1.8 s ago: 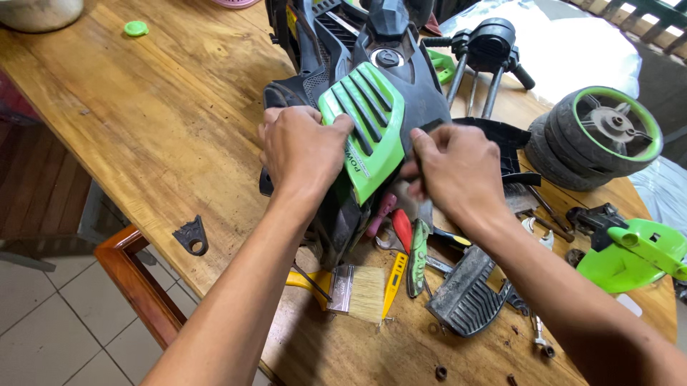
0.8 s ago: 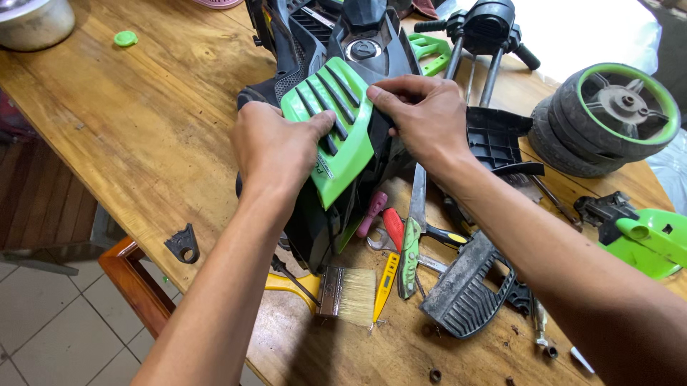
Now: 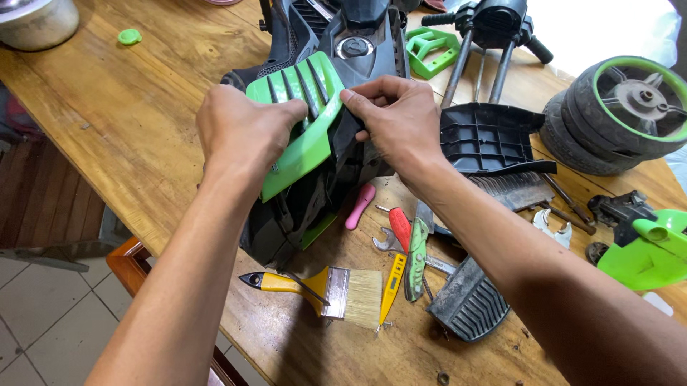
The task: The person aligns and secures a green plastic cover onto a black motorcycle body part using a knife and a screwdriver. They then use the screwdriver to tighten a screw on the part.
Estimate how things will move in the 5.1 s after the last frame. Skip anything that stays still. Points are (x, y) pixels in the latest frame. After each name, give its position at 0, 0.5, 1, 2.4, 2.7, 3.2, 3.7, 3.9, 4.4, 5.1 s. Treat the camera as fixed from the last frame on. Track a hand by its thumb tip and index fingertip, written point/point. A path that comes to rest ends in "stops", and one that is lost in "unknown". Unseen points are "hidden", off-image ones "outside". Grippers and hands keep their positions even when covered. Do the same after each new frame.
green vented plastic cover: (299, 120) (289, 113) (297, 112) (304, 124) (307, 128) (308, 129) (320, 127) (319, 133) (317, 123) (322, 128)
black toy motorcycle body: (327, 91) (326, 89) (326, 91) (318, 89) (313, 94) (312, 98) (317, 89) stops
left hand: (300, 104)/(268, 119) (296, 97)/(267, 102) (303, 99)/(265, 98) (305, 88)/(299, 96) (315, 93)/(291, 106) (313, 92)/(295, 98) (326, 87)/(302, 97) (331, 97)/(290, 96) (328, 94)/(305, 87) (335, 93)/(295, 91)
right hand: (342, 93)/(346, 94) (348, 99)/(347, 89) (350, 85)/(350, 86) (333, 84)/(348, 89) (335, 87)/(352, 81) (331, 93)/(345, 92) (346, 89)/(362, 91) (351, 91)/(362, 94) (356, 93)/(364, 97) (356, 94)/(360, 97)

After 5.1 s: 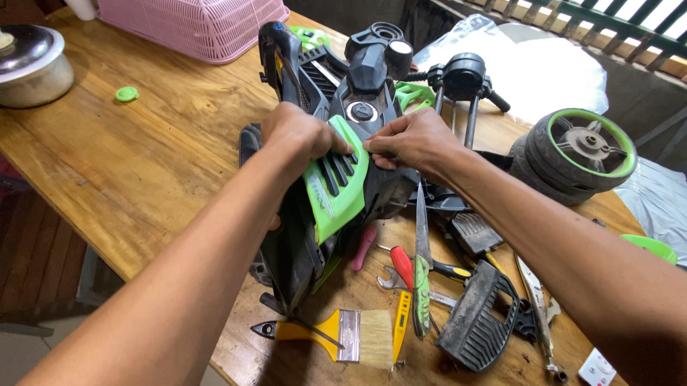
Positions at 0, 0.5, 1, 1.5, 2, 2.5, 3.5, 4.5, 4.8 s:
green vented plastic cover: (337, 176) (337, 177) (330, 182) (329, 186) (327, 193) (326, 194) (324, 183) (333, 191) (336, 191)
left hand: (350, 147)/(313, 144) (348, 148)/(306, 144) (346, 151)/(292, 143) (358, 184)/(317, 140) (365, 179)/(323, 113) (363, 158)/(339, 112) (362, 165)/(332, 101) (354, 152)/(353, 124) (355, 151)/(352, 123)
right hand: (368, 148)/(370, 150) (368, 145)/(371, 149) (361, 149)/(367, 153) (359, 146)/(365, 151) (362, 143)/(363, 144) (361, 142)/(360, 141) (355, 144)/(363, 143) (354, 196)/(346, 205) (349, 197)/(350, 209)

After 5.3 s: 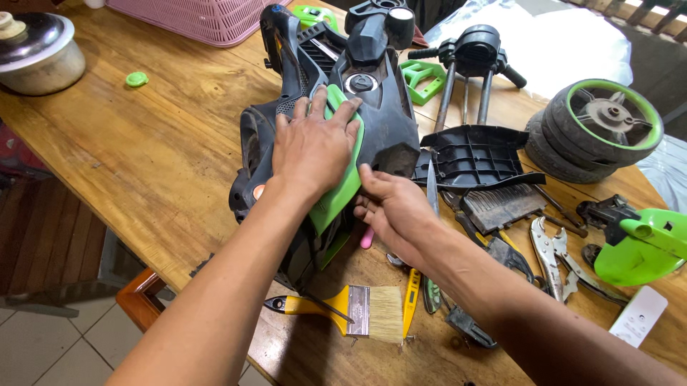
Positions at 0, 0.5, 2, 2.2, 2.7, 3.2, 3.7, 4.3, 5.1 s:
green vented plastic cover: (339, 166) (331, 155) (350, 171) (351, 164) (350, 162) (358, 165) (351, 162) (344, 150) (338, 139)
black toy motorcycle body: (332, 124) (334, 122) (341, 128) (340, 127) (339, 126) (344, 130) (341, 128) (337, 120) (332, 114)
left hand: (356, 125)/(355, 99) (351, 104)/(328, 75) (366, 97)/(341, 101) (352, 83)/(340, 93) (353, 86)/(343, 99) (339, 122)/(329, 109) (307, 143)/(277, 174) (314, 126)/(239, 165) (307, 116)/(322, 132)
right hand: (365, 168)/(356, 178) (366, 127)/(351, 144) (382, 119)/(368, 143) (384, 118)/(366, 143) (383, 118)/(369, 148) (390, 121)/(366, 140) (390, 119)/(364, 140) (376, 110)/(355, 135) (336, 125)/(337, 145)

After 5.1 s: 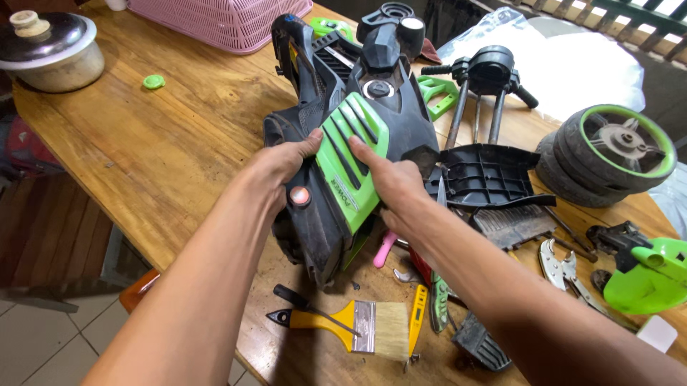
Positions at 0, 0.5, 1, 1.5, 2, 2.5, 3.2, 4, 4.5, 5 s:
green vented plastic cover: (352, 153) (351, 151) (352, 148) (344, 144) (354, 153) (352, 157) (354, 153) (357, 170) (361, 175) (366, 175)
left hand: (323, 129)/(336, 145) (327, 141)/(333, 159) (329, 143)/(327, 162) (324, 148)/(319, 163) (321, 128)/(320, 157) (329, 136)/(328, 153) (351, 174)/(255, 146) (347, 187)/(305, 203) (343, 195)/(293, 205) (345, 191)/(309, 215)
right hand: (351, 139)/(350, 159) (325, 169)/(379, 180) (324, 167)/(372, 181) (321, 171)/(380, 177) (340, 158)/(340, 163) (342, 162)/(344, 166) (377, 161)/(375, 174) (348, 199)/(343, 213) (342, 215)/(346, 224) (382, 226)/(371, 243)

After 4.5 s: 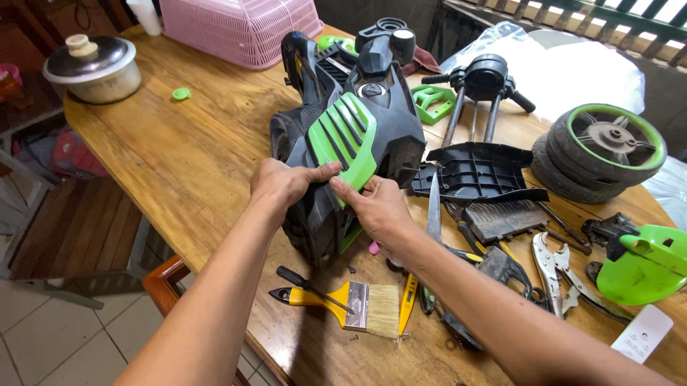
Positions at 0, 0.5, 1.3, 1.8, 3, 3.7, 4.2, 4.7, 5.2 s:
black toy motorcycle body: (345, 124) (348, 121) (353, 129) (359, 126) (359, 126) (357, 128) (348, 126) stops
knife with green handle: (434, 231) (434, 231) (434, 231) (434, 231) (439, 231) (473, 219) (482, 219) (482, 230) (482, 230)
left hand: (335, 168)/(296, 181) (336, 163)/(308, 186) (332, 190)/(275, 171) (345, 248)/(285, 234) (331, 251)/(292, 226) (339, 227)/(278, 182) (313, 229)/(266, 183) (311, 226)/(253, 177) (309, 239)/(305, 253)
right hand: (333, 181)/(339, 194) (368, 193)/(362, 213) (417, 214)/(425, 203) (427, 232)/(441, 206) (423, 242)/(439, 221) (467, 235)/(482, 222) (492, 248)/(502, 231) (440, 237)/(445, 227) (434, 246)/(434, 244)

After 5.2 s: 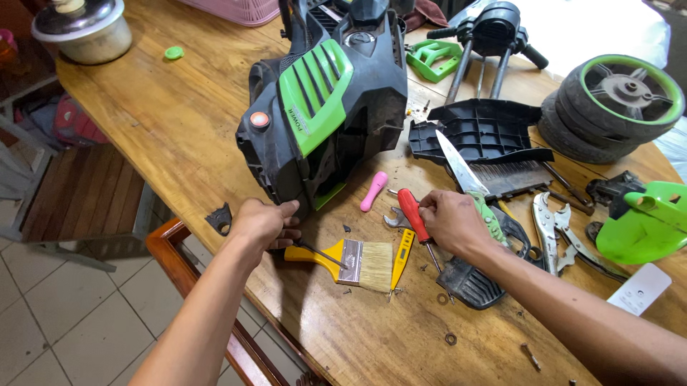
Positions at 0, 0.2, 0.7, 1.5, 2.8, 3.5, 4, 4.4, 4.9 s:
black toy motorcycle body: (327, 78) (327, 78) (329, 80) (334, 80) (323, 73) (322, 67) (328, 65) (317, 64) (320, 62)
left hand: (295, 203)/(293, 218) (298, 205)/(296, 219) (304, 198)/(234, 160) (250, 161)/(267, 176) (253, 108)/(257, 105) (235, 78)/(240, 60) (241, 65)/(245, 48) (277, 128)/(233, 126) (306, 123)/(314, 126)
right hand: (424, 210)/(426, 209) (424, 203)/(425, 203) (423, 91)/(423, 109) (409, 61)/(399, 85) (399, 96)/(379, 117) (378, 103)/(374, 131) (354, 71)/(338, 105) (345, 85)/(328, 105) (356, 95)/(343, 128)

